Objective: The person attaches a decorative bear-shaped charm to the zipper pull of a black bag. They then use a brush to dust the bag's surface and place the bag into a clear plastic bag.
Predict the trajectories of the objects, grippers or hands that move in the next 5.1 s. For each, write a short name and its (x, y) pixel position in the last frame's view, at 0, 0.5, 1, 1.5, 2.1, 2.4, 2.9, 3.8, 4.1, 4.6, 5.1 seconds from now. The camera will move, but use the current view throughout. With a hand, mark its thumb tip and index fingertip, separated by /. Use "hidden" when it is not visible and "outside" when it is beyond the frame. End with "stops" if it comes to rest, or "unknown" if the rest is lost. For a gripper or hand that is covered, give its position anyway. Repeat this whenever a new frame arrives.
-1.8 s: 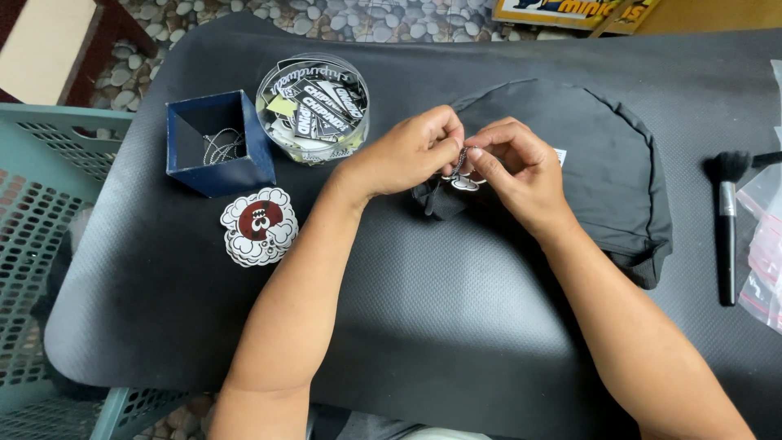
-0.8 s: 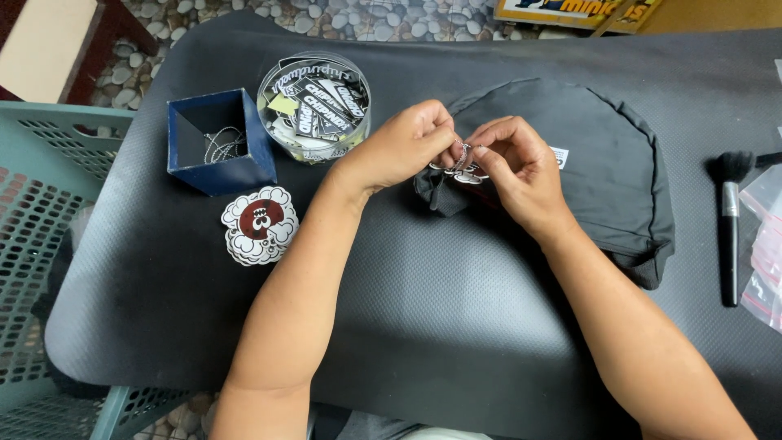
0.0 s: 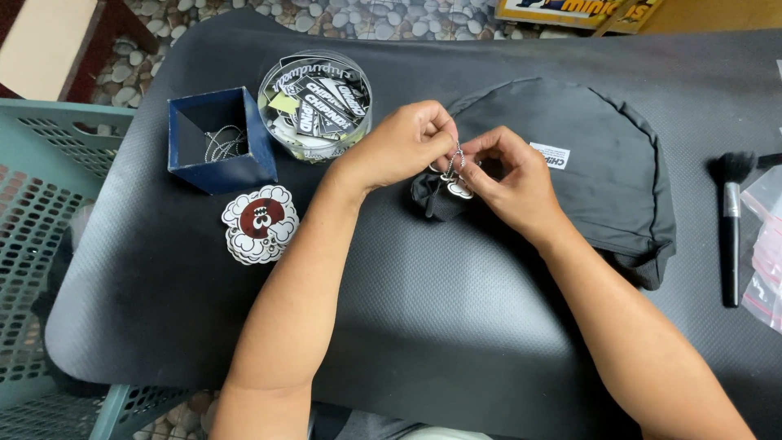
black zippered bag: (572, 171) (572, 171) (572, 171) (572, 171) (572, 171) (572, 171) (572, 171) (572, 171) (550, 174) (535, 193) (569, 226)
red and white bear-shaped charm: (459, 186) (461, 183) (461, 181) (463, 178) (458, 182) (459, 183) (460, 184) (493, 134) (476, 161) (455, 220) (455, 220)
left hand: (456, 140)/(455, 143) (453, 149)/(458, 134) (459, 147)/(462, 141) (455, 146)/(458, 141) (455, 149)/(460, 139) (456, 150)/(458, 138) (461, 155)/(463, 140) (451, 134)/(445, 132) (456, 153)/(434, 127) (428, 182)/(422, 155) (574, 244)/(561, 181)
right hand: (455, 166)/(462, 150) (459, 162)/(464, 151) (463, 162)/(470, 147) (467, 160)/(471, 137) (455, 173)/(461, 152) (462, 166)/(464, 159) (466, 156)/(467, 161) (517, 127)/(530, 106) (555, 117)/(573, 105) (610, 209)/(623, 200) (696, 263)/(729, 250)

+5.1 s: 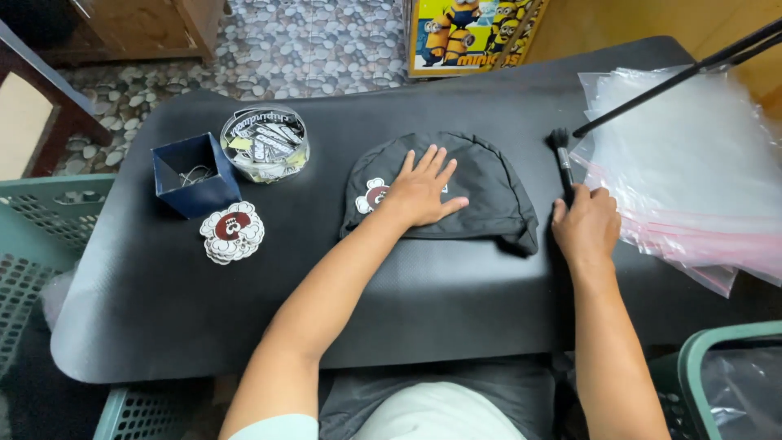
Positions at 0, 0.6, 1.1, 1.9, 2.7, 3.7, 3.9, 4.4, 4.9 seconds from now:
black zippered bag: (462, 189) (438, 187) stops
black makeup brush: (565, 169) (544, 152) (447, 201) (476, 237) (419, 190) (557, 217) (524, 233) (526, 185) (447, 124)
left hand: (468, 201)/(453, 164) (394, 245)/(376, 202) (386, 250)/(378, 219) (384, 248)/(376, 217) (384, 249)/(366, 214) (381, 247)/(367, 216) stops
right hand: (561, 205)/(577, 191) (556, 183)/(557, 170) (467, 213)/(457, 202) (504, 262)/(491, 247) (446, 209)/(437, 195) (572, 241)/(566, 226) (560, 251)/(549, 243) (551, 214)/(545, 204) (452, 144)/(450, 136)

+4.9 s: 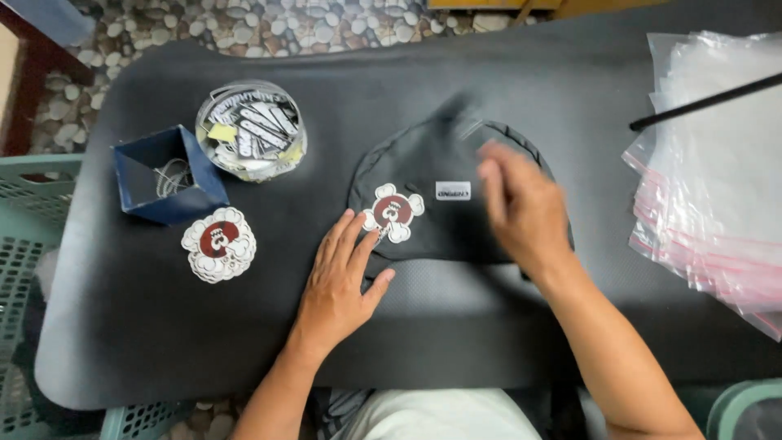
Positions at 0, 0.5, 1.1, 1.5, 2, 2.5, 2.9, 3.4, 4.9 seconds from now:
black zippered bag: (455, 196) (455, 196) (455, 196) (455, 196) (455, 196) (455, 196) (460, 196) (484, 209) (462, 201)
black makeup brush: (479, 137) (578, 205) (477, 244) (496, 166) (495, 205) (641, 212) (576, 193) (600, 173) (525, 99)
left hand: (394, 270)/(376, 233) (392, 270)/(378, 236) (393, 269)/(378, 233) (395, 269)/(377, 233) (394, 267)/(378, 231) (394, 268)/(380, 231) (384, 270)/(387, 228) (399, 270)/(388, 235) (402, 191)/(398, 189)
right hand: (484, 166)/(482, 152) (611, 236)/(599, 221) (512, 298)/(507, 272) (526, 203)/(515, 188) (536, 237)/(523, 224) (663, 266)/(663, 243) (566, 278)/(570, 227) (578, 259)/(600, 247) (532, 119)/(527, 101)

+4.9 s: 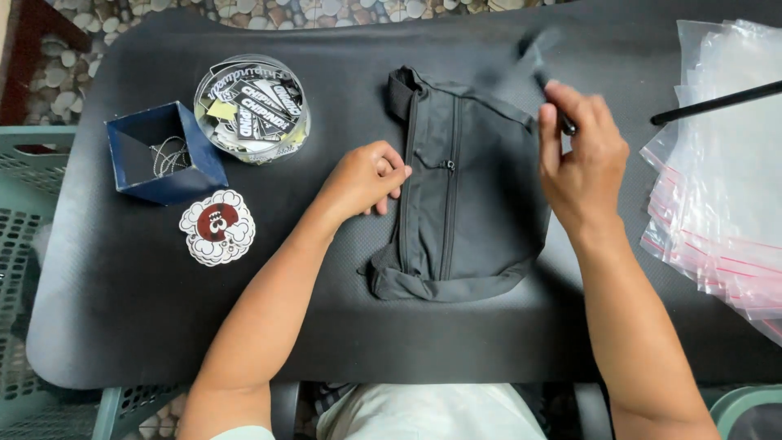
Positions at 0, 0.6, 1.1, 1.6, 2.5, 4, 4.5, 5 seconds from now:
black makeup brush: (545, 83) (499, 259) (604, 241) (508, 145) (531, 206) (534, 99) (482, 259) (460, 217)
right hand: (550, 105)/(547, 85) (543, 228)/(535, 254) (656, 232)/(632, 244) (552, 145)/(537, 144) (580, 205)/(564, 208) (535, 131)/(539, 109) (524, 231)/(506, 241) (498, 247)/(487, 230)

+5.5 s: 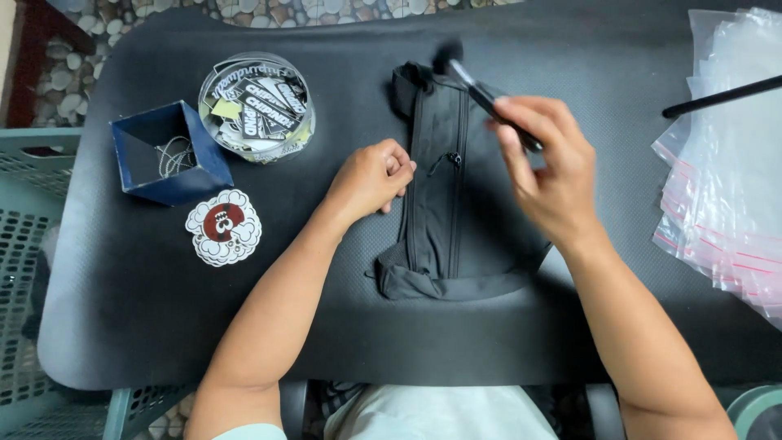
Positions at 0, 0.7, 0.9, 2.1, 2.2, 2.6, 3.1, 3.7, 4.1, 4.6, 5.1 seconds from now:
black zippered bag: (474, 189) (474, 189) (474, 189) (474, 189) (482, 184) (490, 235) (565, 217) (481, 219) (477, 229) stops
red and white bear-shaped charm: hidden hidden hidden hidden hidden hidden (502, 258) (460, 143) stops
black makeup brush: (483, 98) (598, 144) (667, 158) (658, 189) stops
left hand: (412, 167)/(406, 174) (411, 170)/(405, 176) (412, 166)/(406, 176) (393, 284)/(405, 251) (395, 282)/(404, 239) (426, 314)/(439, 258) (507, 123)/(436, 27) (437, 146)/(405, 120) (432, 172)/(410, 128) stops
right hand: (505, 128)/(499, 109) (632, 156)/(619, 152) (692, 184)/(693, 169) (534, 265)/(516, 229) (548, 257)/(528, 226) (604, 246)/(595, 222) (709, 146)/(700, 178) (545, 182)/(557, 147) (562, 198)/(573, 169) outside outside

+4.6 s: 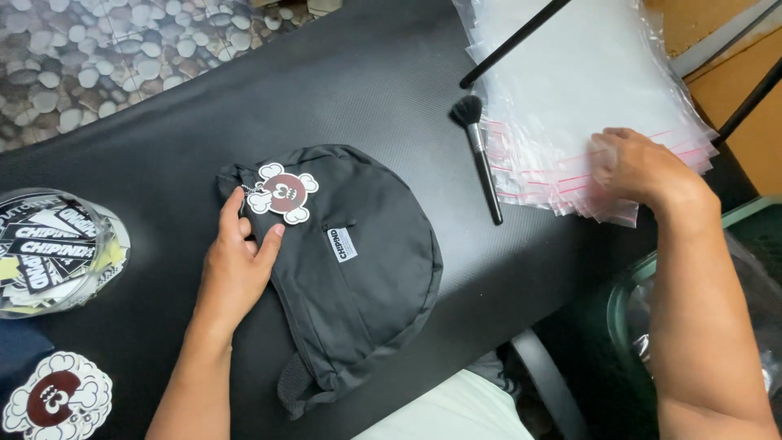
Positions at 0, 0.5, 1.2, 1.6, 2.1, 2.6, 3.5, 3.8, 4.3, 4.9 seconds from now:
black zippered bag: (345, 269) (345, 269) (345, 269) (345, 269) (345, 269) (361, 264) (418, 274) (427, 275) (436, 273) (447, 266)
clear plastic zip bag: (580, 86) (585, 86) (638, 90) (537, 60) (296, 187) (287, 165) (258, 172) (252, 162) (234, 134) (265, 147)
left hand: (277, 232)/(238, 193) (277, 233)/(241, 195) (272, 235)/(242, 199) (242, 213)/(214, 196) (236, 221)/(244, 221) (205, 201)/(219, 197) (298, 267)/(285, 254) (281, 245)/(282, 250) (257, 186)/(250, 193) (330, 210)/(325, 212)
right hand: (603, 170)/(595, 147) (632, 126)/(632, 123) (753, 37)/(745, 53) (515, 111)/(509, 87) (313, 299)/(296, 265) (401, 211)/(407, 186) (469, 257)/(469, 236) (477, 256)/(478, 233) (483, 266)/(494, 228) (500, 277)/(512, 242)

